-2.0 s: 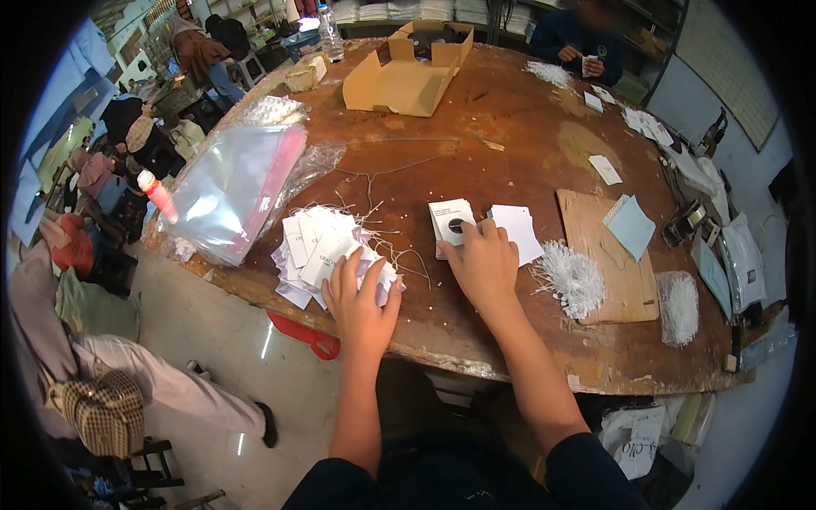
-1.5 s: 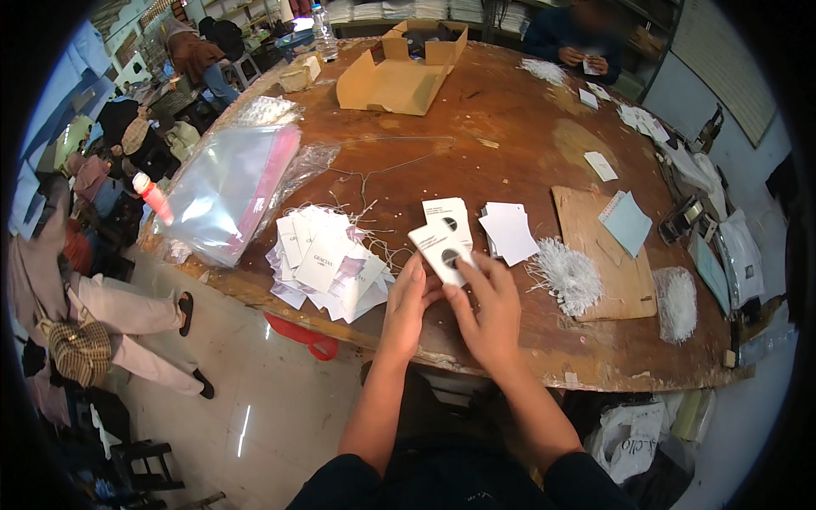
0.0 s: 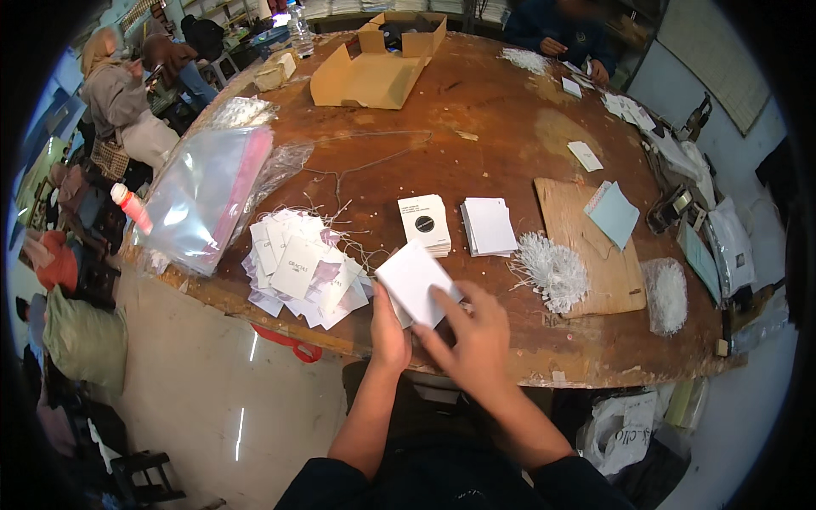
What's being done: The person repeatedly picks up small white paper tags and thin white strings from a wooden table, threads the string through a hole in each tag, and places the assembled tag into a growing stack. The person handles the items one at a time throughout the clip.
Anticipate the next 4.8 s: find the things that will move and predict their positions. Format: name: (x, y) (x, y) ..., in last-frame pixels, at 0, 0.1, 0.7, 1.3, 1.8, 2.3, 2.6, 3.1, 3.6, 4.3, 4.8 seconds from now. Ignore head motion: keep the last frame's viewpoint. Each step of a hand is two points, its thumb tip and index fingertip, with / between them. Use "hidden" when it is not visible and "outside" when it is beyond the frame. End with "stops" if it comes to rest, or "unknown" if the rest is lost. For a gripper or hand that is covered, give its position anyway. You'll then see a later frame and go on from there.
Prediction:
white tag with black circle logo: (403, 310) (409, 304) (434, 275) (438, 275) (440, 278) (440, 280) (449, 288) (451, 288) (474, 305) (445, 287) (436, 301)
plain white paper tag: (417, 280) (405, 295) (427, 304) (428, 305) (430, 307) (432, 308) (437, 310) (437, 309) (460, 328) (433, 311) (426, 306)
thin white string: hidden hidden hidden hidden hidden hidden (574, 278) (589, 262) (480, 274) (471, 306) (449, 282)
left hand: (371, 279)/(398, 254) (361, 284)/(404, 256) (424, 289)/(435, 281) (424, 292)/(431, 281) (426, 292)/(434, 284) (430, 298)/(431, 284) (434, 301)/(434, 289) (435, 302)/(433, 286) (460, 318)/(468, 298) (433, 303)/(432, 283) (434, 308)/(422, 287)
right hand: (426, 328)/(442, 291) (411, 340)/(426, 303) (452, 284)/(446, 284) (455, 286)/(450, 286) (452, 290)/(446, 289) (452, 293)/(447, 291) (569, 270)/(575, 266) (592, 244)/(588, 250) (495, 278)/(492, 270) (481, 293)/(487, 303) (452, 290)/(458, 286)

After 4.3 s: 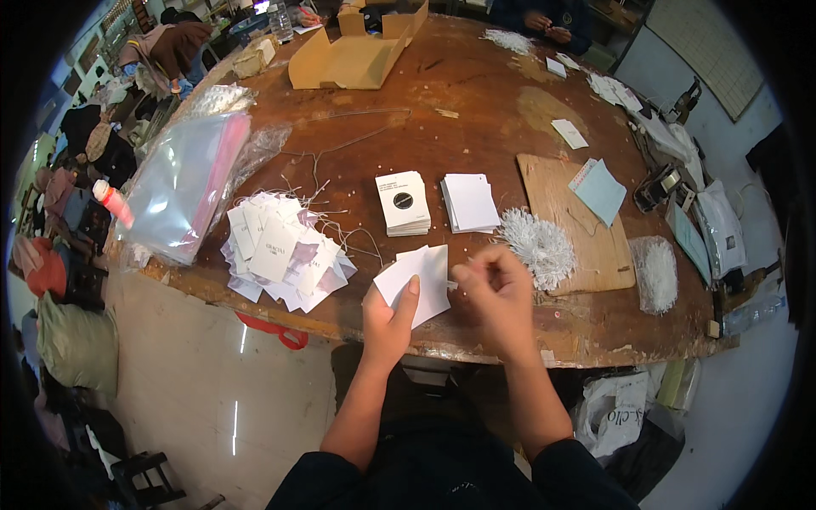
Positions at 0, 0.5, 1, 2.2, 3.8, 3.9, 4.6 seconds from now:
white tag with black circle logo: (426, 264) (416, 278) (397, 265) hidden hidden hidden hidden
plain white paper tag: (413, 288) (406, 283) (414, 303) (300, 269) stops
thin white string: (453, 283) (429, 259) (428, 265) hidden hidden hidden hidden
white tag with black circle logo: (403, 199) (403, 199) (403, 199) (403, 199) (415, 256) (412, 271) (417, 258)
plain white paper tag: (472, 201) (472, 201) (472, 201) (469, 196) (446, 230) (431, 242) (418, 264)
left hand: (414, 281)/(413, 261) (415, 287)/(403, 265) (410, 292)/(421, 278) (419, 222)/(382, 181) (403, 252)/(381, 222) (401, 253)/(383, 224) (410, 253)/(400, 221)
right hand: (463, 269)/(470, 279) (433, 266)/(439, 262) (433, 266)/(427, 271) (466, 226)/(487, 208) (466, 265)/(481, 245) (454, 279)/(467, 257) (443, 244)/(443, 236)

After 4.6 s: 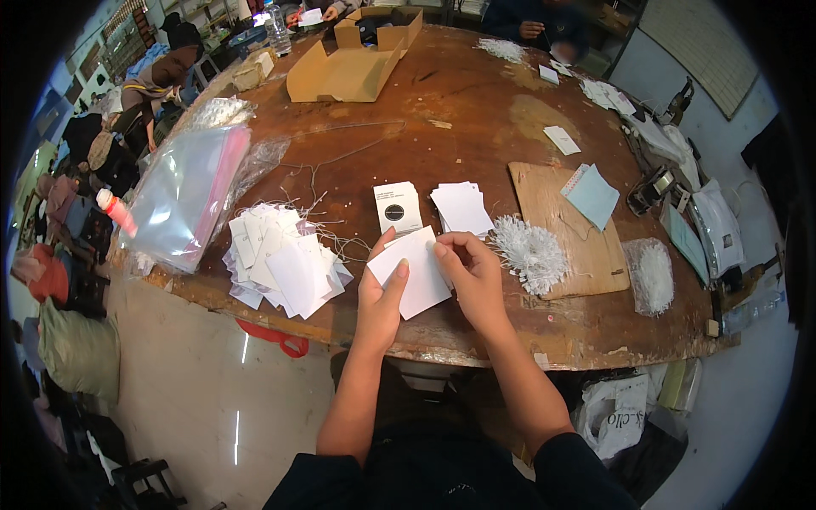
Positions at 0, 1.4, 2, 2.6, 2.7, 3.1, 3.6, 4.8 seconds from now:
white tag with black circle logo: (411, 265) (440, 265) (441, 265) (445, 269) (446, 270) (472, 296) (427, 261) (420, 271)
plain white paper tag: (412, 272) (424, 288) (424, 288) (425, 289) (425, 290) (449, 310) (410, 286) (437, 305)
thin white string: hidden (523, 243) (547, 242) (557, 253) (578, 257) (451, 264) (505, 268) (454, 267)
left hand: (404, 260)/(394, 231) (426, 280)/(423, 267) (425, 282)/(424, 268) (428, 279)/(429, 266) (428, 281)/(429, 268) (444, 295)/(451, 277) (410, 278)/(407, 262) (431, 299)/(442, 281)
right hand: (435, 251)/(436, 244) (512, 251)/(520, 244) (546, 237)/(550, 239) (584, 232)/(576, 234) (590, 227)/(581, 227) (467, 265)/(464, 247) (524, 246)/(525, 263) (455, 268)/(449, 277)

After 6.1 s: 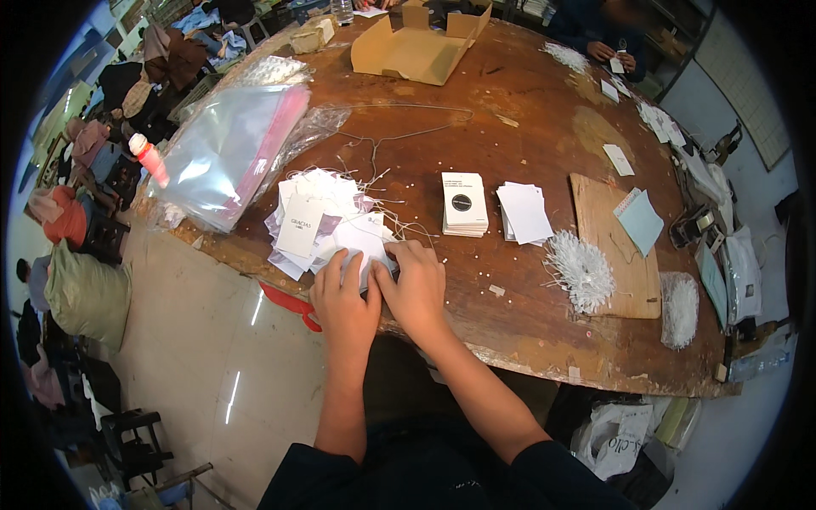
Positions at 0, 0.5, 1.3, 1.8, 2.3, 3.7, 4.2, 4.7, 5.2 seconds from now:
white tag with black circle logo: (358, 242) (341, 238) stops
plain white paper tag: (361, 265) (359, 245) hidden hidden hidden hidden hidden hidden hidden
white tag with black circle logo: (463, 200) (463, 200) (463, 200) (465, 200) (467, 200) (474, 191) (481, 190) (494, 217) (502, 243)
plain white paper tag: (525, 213) (525, 213) (525, 213) (525, 210) (526, 209) (535, 193) (515, 200) (502, 219) (487, 260)
left hand: (369, 273)/(359, 254) (331, 262)/(314, 248) (470, 222)/(446, 196) (486, 228)/(447, 167) (487, 232)/(457, 174) (494, 232)/(485, 179) (501, 230)/(495, 167) (491, 219)/(494, 212) (483, 261)/(480, 251)
right hand: (375, 266)/(387, 253) (390, 255)/(386, 248) (511, 227)/(535, 215) (513, 233)/(533, 224) (511, 243)/(533, 230) (511, 237)/(536, 213) (509, 228)/(520, 210) (503, 248)/(507, 237) (506, 260)/(501, 264)

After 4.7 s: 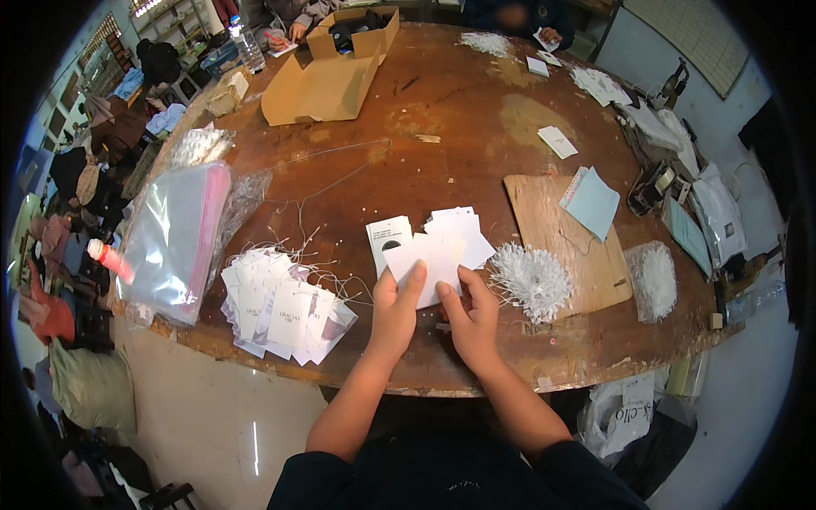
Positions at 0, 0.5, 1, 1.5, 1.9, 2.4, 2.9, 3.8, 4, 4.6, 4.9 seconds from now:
white tag with black circle logo: (421, 261) (436, 283) (434, 287) (436, 288) (438, 289) (444, 291) (426, 309) (487, 359) (453, 339) (426, 309) (427, 307)
plain white paper tag: (423, 269) (419, 310) (417, 314) (418, 313) (419, 312) (424, 314) (427, 336) (460, 373) (431, 355) (422, 330) (421, 333)
thin white string: hidden hidden hidden (533, 251) (532, 250) (600, 252) (445, 300) (467, 331) (459, 321) (440, 309) (452, 312)
left hand: (417, 265)/(422, 252) (422, 304)/(420, 291) (417, 307)/(416, 298) (417, 305)/(413, 298) (419, 306)/(415, 294) (423, 309)/(422, 297) (421, 325)/(430, 309) (460, 368)/(467, 358) (431, 349)/(435, 336) (423, 324)/(421, 313) (419, 326)/(419, 317)
right hand: (440, 286)/(443, 271) (444, 297)/(442, 301) (459, 298)/(465, 291) (537, 246)/(541, 240) (535, 250)/(535, 244) (605, 244)/(608, 234) (438, 303)/(436, 289) (481, 269)/(444, 296) (471, 304)/(461, 321) (453, 307)/(451, 303) (454, 309)/(456, 309)

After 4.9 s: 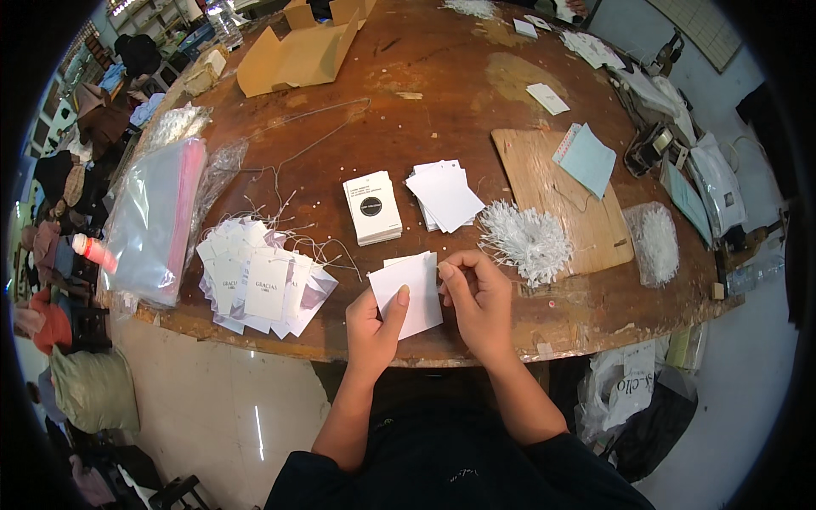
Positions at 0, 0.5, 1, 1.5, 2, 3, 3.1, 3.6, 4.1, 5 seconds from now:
white tag with black circle logo: (411, 265) (413, 271) (421, 259) (415, 262) (386, 266) (272, 272) (270, 272) (269, 290) stops
thin white string: (440, 272) (435, 265) (435, 262) (429, 255) (423, 257) hidden hidden hidden hidden hidden
white tag with black circle logo: (371, 204) (371, 204) (371, 204) (371, 204) (371, 204) (373, 204) (373, 203) (377, 198) (384, 264) (397, 274)
left hand: (403, 289)/(405, 280) (392, 291)/(398, 271) (389, 287)/(392, 270) (395, 294)/(392, 274) (404, 304)/(411, 291) (304, 298)/(291, 276) (312, 297)/(299, 277) (346, 281)/(332, 255) (374, 247)/(388, 226) (388, 256)/(405, 242)
right hand: (442, 268)/(443, 269) (435, 269)/(440, 271) (436, 267)/(440, 267) (435, 259)/(439, 257) (427, 257)/(417, 267) (374, 241)/(384, 176) (374, 243)/(383, 177) (373, 238)/(382, 177) (438, 219)/(464, 186) (453, 215)/(467, 195)

